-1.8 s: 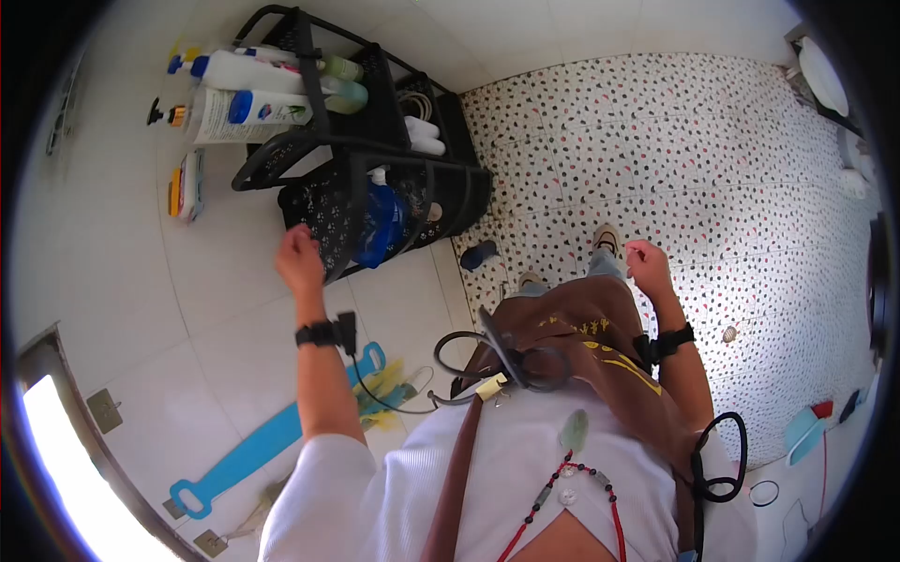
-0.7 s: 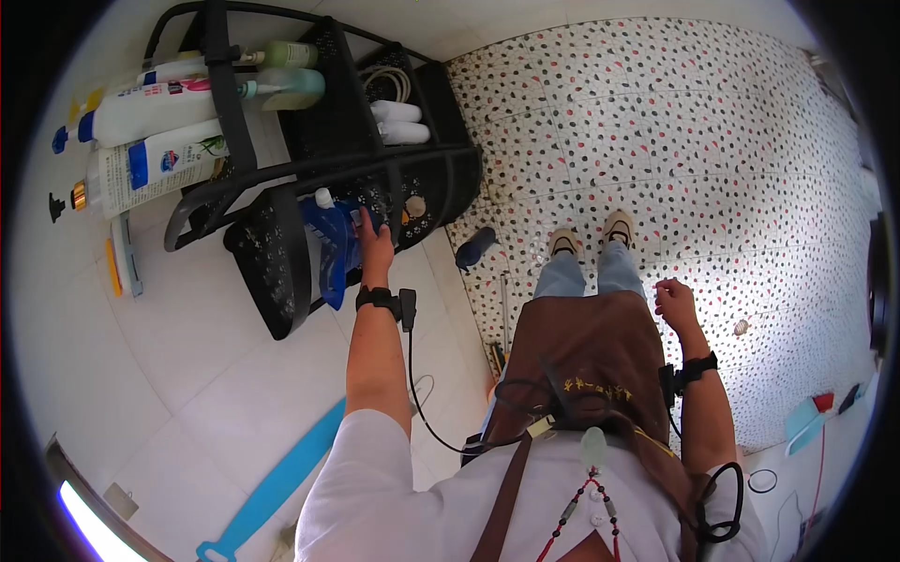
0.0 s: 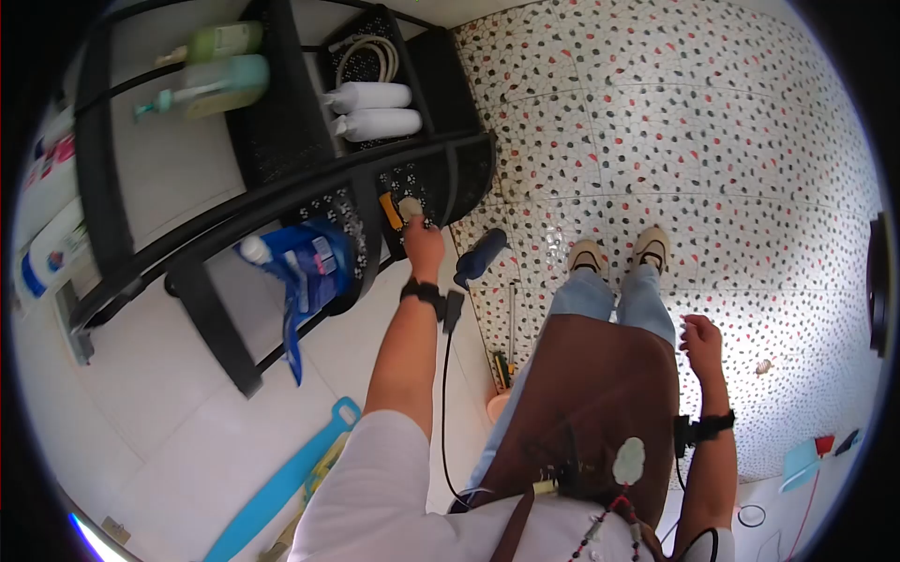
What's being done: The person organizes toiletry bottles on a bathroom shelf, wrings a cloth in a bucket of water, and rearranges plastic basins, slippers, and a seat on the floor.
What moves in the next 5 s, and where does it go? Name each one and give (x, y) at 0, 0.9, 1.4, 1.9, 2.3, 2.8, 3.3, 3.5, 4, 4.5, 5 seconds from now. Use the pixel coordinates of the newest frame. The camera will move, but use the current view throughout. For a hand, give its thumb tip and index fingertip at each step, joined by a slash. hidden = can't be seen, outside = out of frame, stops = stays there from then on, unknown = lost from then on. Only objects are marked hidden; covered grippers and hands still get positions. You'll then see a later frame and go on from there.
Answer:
round beige soap bar: (409, 208) (406, 213) (446, 260) (471, 297) (446, 272) (452, 259) (543, 482) (567, 490) (533, 495) (618, 410) (850, 386)
left hand: (433, 224)/(427, 214) (404, 203)/(403, 203) (416, 255)/(465, 238) (408, 319)/(495, 309) (388, 294)/(464, 293) (389, 278)/(459, 268) outside/(520, 521) outside/(501, 520) (458, 533)/(492, 521) (587, 435)/(598, 420) unknown
right hand: (689, 326)/(685, 320) (689, 295)/(685, 293) (677, 300)/(672, 297) (697, 374)/(693, 363) (691, 386)/(688, 373) (686, 373)/(683, 362) outside/(577, 523) outside/(593, 534) outside/(555, 558) (639, 475)/(632, 465) unknown

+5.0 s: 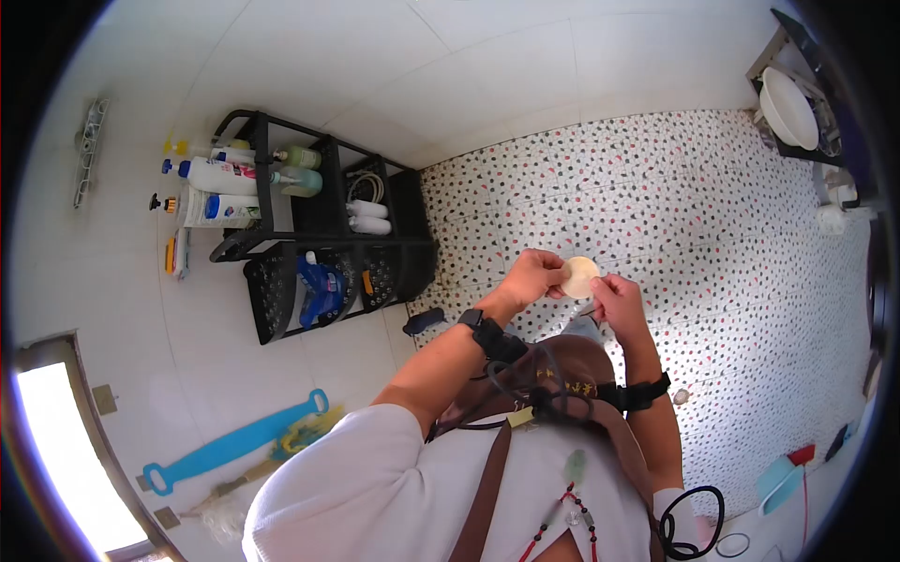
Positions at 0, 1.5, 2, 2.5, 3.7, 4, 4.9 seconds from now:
round beige soap bar: (579, 277) hidden hidden hidden (705, 387) (561, 321) (381, 277)

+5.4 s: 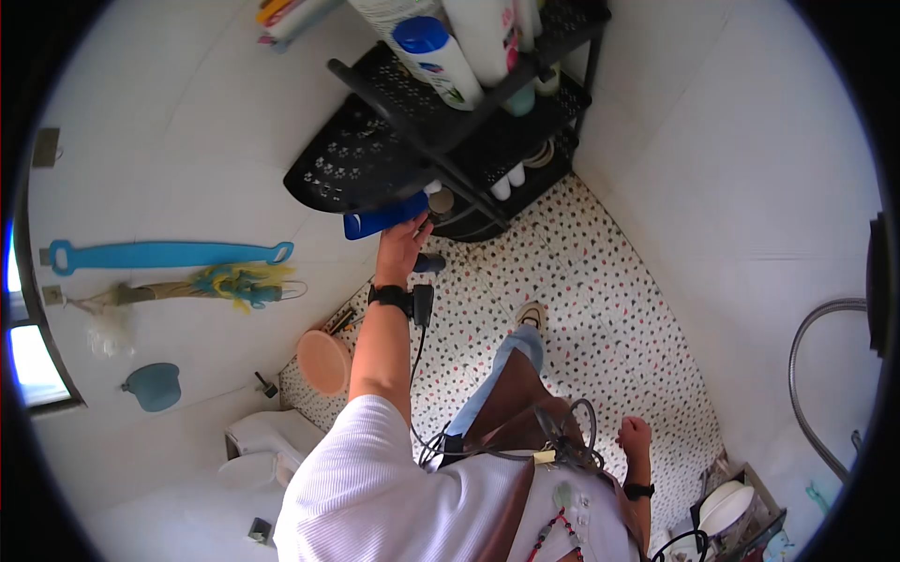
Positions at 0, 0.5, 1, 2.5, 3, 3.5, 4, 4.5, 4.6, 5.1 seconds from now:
blue detergent refill pouch: (385, 216) (366, 220) (332, 233) hidden (389, 207) stops
dark blue pump shampoo bottle: (430, 263) (430, 263) (430, 263) (430, 263) (430, 263) (430, 263) (430, 263) (447, 267) (462, 268) (569, 290)
left hand: (409, 219)/(409, 206) (378, 210)/(380, 198) (349, 207)/(357, 193) (364, 195)/(368, 187) (368, 219)/(383, 219) (398, 274)/(400, 276) (412, 264)/(396, 248) (441, 268)/(435, 258) (455, 273)/(450, 261) (554, 291)/(553, 281)
right hand: (625, 419)/(621, 421) (617, 399)/(612, 403) (611, 391)/(607, 395) (577, 384)/(576, 385) (587, 398)/(585, 399) (600, 416)/(598, 416) (548, 404)/(546, 406) (523, 379)/(524, 381) (527, 374)/(526, 374) (596, 406)/(596, 403)

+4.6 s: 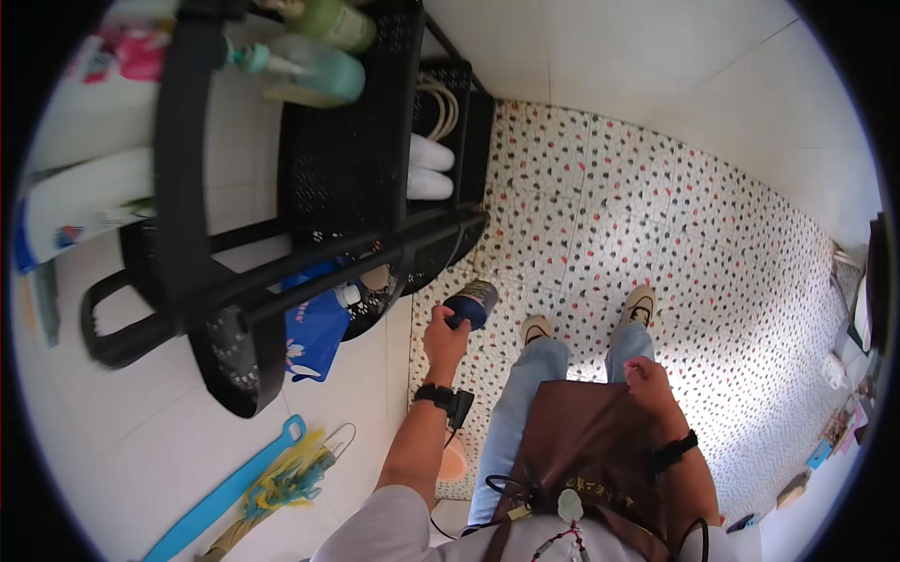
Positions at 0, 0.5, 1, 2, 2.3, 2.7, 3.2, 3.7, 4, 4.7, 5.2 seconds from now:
dark blue pump shampoo bottle: (470, 305) (636, 269) (815, 317) (298, 148) (294, 118) (275, 124) (286, 108) (286, 127) (292, 124) (275, 116) (202, 486)
left hand: (465, 321)/(448, 314) (600, 300)/(588, 289) (789, 348)/(778, 337) (323, 155)/(260, 145) (303, 117)/(241, 117) (263, 119)/(224, 156) (281, 98)/(270, 118) (242, 173)/(249, 189) (234, 179)/(229, 186) (227, 182)/(225, 201) (168, 510)/(128, 456)
right hand: (628, 368)/(627, 367) (731, 350)/(727, 345) (788, 365)/(796, 324) (749, 367)/(750, 347) (769, 316)/(765, 307) (777, 266)/(771, 262) (749, 262)/(745, 259) (741, 246)/(736, 245) (749, 262)/(746, 261) (739, 232)/(733, 230) unknown

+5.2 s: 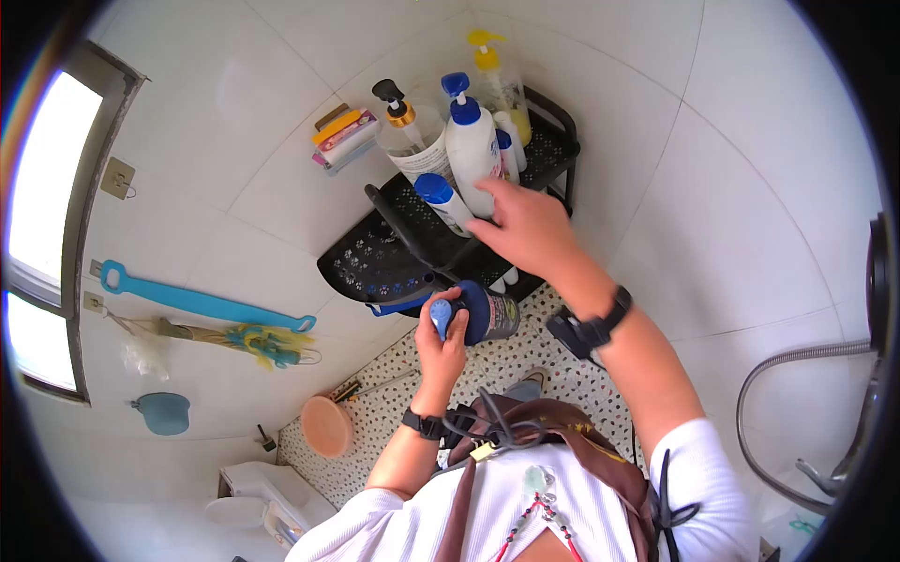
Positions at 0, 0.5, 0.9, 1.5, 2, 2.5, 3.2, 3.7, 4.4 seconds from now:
dark blue pump shampoo bottle: (482, 313) (413, 310) (366, 214) (420, 197) (432, 198) (429, 194) (434, 198) (441, 200) (422, 199)
white bottle with blue flip cap: (446, 204) (443, 201) (557, 277) (504, 256) hidden hidden hidden (510, 223) hidden
left hand: (462, 310)/(451, 293) (385, 298)/(378, 281) (250, 182)/(268, 166) (381, 136)/(367, 139) (402, 168)/(369, 149) (427, 191)/(384, 164) (435, 215)/(374, 174) (439, 231)/(381, 184) (457, 227)/(385, 189)
right hand: (478, 222)/(488, 189) (435, 217)/(458, 188) (551, 278)/(578, 262) (500, 257)/(523, 245) (489, 233)/(503, 222) (491, 233)/(498, 227) (492, 231)/(504, 223) (542, 239)/(555, 225) (542, 213)/(551, 199)

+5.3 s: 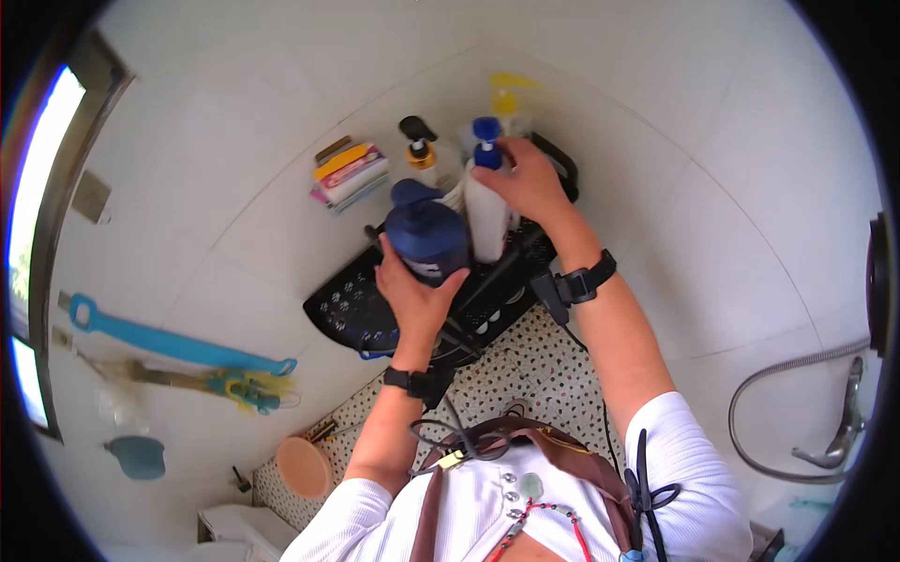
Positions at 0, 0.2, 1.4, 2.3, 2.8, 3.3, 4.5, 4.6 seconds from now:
dark blue pump shampoo bottle: (427, 239) (431, 240) (375, 237) (335, 208) (250, 305) (620, 317) (667, 375) (659, 381)
white shampoo bottle with blue pump: (488, 207) (487, 208) (534, 217) (443, 253) stops
left hand: (463, 275)/(387, 238) (465, 279)/(395, 239) (419, 275)/(368, 228) (372, 239)/(313, 193) (289, 344)/(227, 276) (562, 386)/(553, 286) (424, 151)/(426, 126) (424, 143)/(426, 125)
right hand: (483, 167)/(502, 140) (479, 171)/(494, 144) (548, 166)/(535, 143) (421, 221)/(424, 196) (453, 232)/(463, 186) (636, 354)/(705, 263) (667, 377)/(713, 347) (651, 387)/(693, 355)

